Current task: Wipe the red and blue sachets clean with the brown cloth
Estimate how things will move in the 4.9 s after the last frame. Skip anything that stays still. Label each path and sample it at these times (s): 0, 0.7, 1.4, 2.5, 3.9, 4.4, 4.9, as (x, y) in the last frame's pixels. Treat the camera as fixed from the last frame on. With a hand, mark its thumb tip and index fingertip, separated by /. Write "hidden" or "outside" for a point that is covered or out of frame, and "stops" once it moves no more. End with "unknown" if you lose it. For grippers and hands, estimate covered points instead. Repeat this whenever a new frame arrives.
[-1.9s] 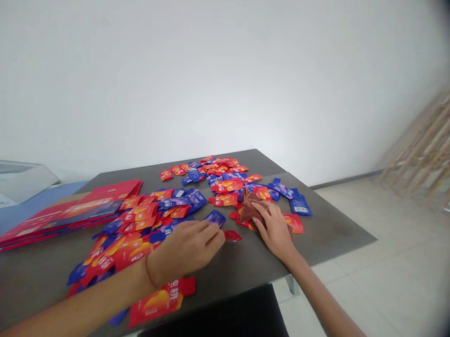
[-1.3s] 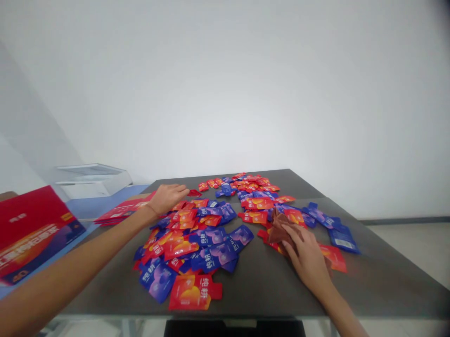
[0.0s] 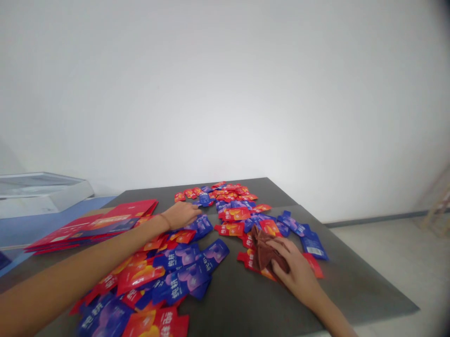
brown cloth: (267, 250) (264, 251) (265, 251) (266, 247) (267, 247) (280, 247) (248, 275)
red sachet: hidden hidden hidden (232, 259) hidden (242, 308) (236, 317)
left hand: (198, 220)/(199, 212) (233, 200)/(229, 195) (238, 200)/(237, 194) (231, 264)/(226, 262) unknown
right hand: (273, 261)/(266, 244) (274, 268)/(262, 247) (275, 264)/(264, 244) (272, 258)/(266, 242) (278, 261)/(270, 242) (289, 260)/(280, 246) (242, 302)/(241, 292)

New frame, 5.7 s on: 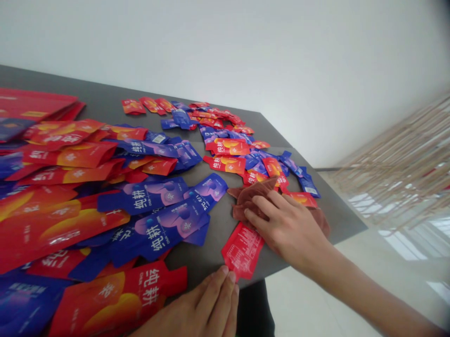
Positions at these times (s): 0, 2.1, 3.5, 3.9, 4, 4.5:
right hand: (251, 221)/(249, 214) (251, 251)/(243, 253) (250, 242)/(240, 251) (250, 242)/(238, 248) (250, 242)/(242, 248) (252, 243)/(244, 253)

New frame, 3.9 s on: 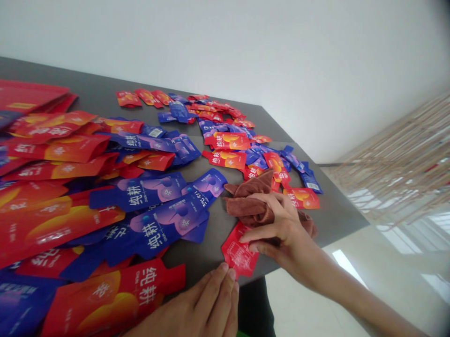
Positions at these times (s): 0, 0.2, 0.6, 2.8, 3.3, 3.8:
brown cloth: (257, 202) (258, 202) (258, 202) (285, 189) (285, 188) (277, 193)
right hand: (251, 239)/(238, 245) (251, 239)/(242, 246) (253, 240)/(245, 250) (290, 198)/(287, 194) (289, 198)/(284, 193) (257, 226)/(262, 200)

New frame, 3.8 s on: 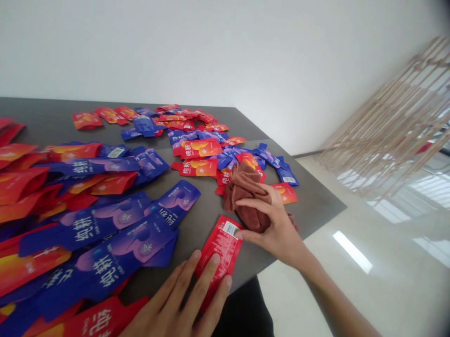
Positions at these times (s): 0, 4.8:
brown cloth: (250, 196) (277, 184)
right hand: (234, 234)/(236, 206) (280, 184)/(284, 170)

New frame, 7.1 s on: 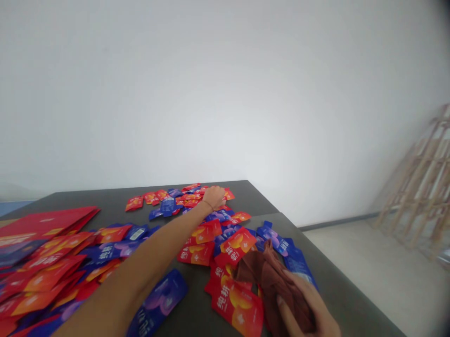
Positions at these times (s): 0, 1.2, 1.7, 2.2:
left hand: (228, 201)/(225, 194) outside outside outside

